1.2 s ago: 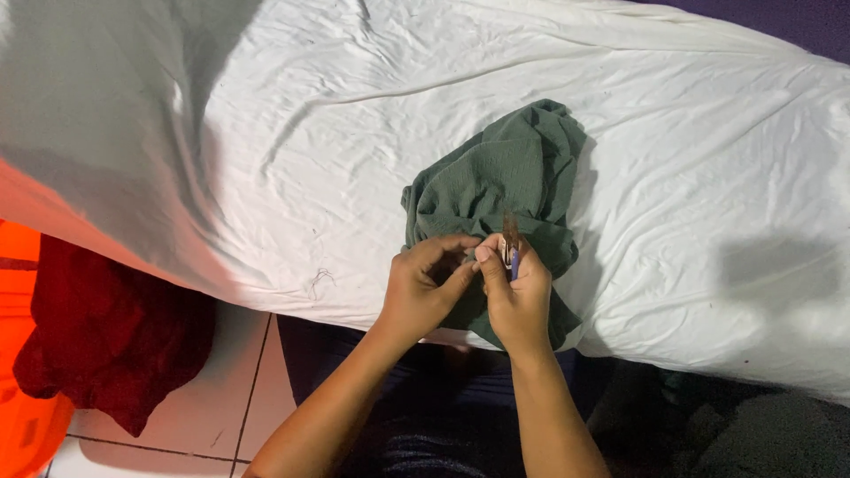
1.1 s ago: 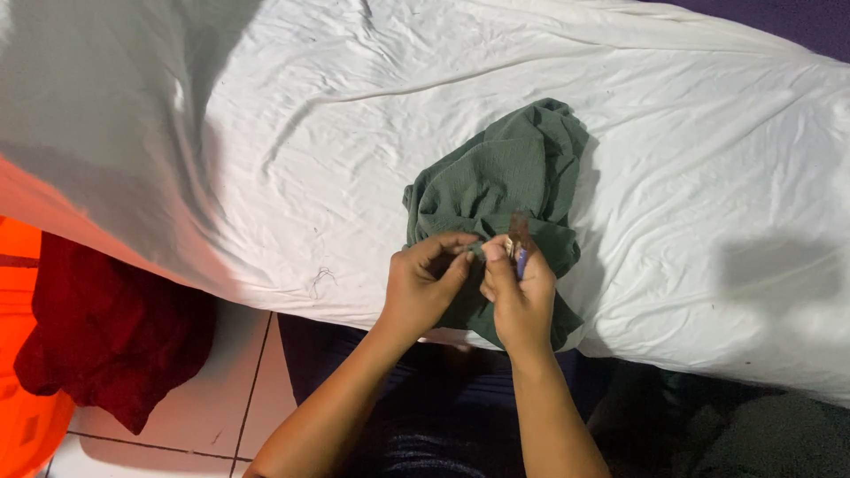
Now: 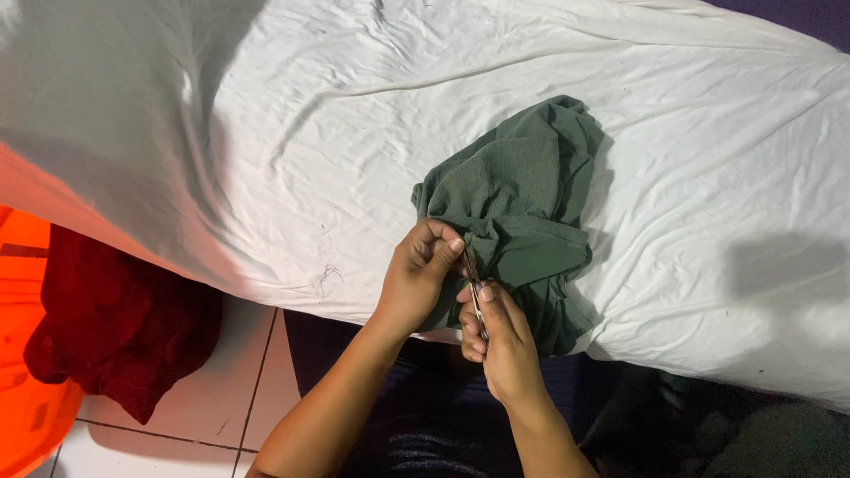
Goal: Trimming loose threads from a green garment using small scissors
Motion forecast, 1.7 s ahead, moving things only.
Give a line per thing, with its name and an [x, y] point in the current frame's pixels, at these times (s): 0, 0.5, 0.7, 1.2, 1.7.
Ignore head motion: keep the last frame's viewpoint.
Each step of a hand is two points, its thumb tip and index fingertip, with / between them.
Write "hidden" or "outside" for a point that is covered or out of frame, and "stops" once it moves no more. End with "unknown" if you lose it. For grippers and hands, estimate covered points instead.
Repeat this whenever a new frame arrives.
right hand: [486, 286]/[460, 303] [483, 282]/[460, 298] [485, 276]/[459, 293] [482, 271]/[460, 287] [488, 272]/[467, 287]

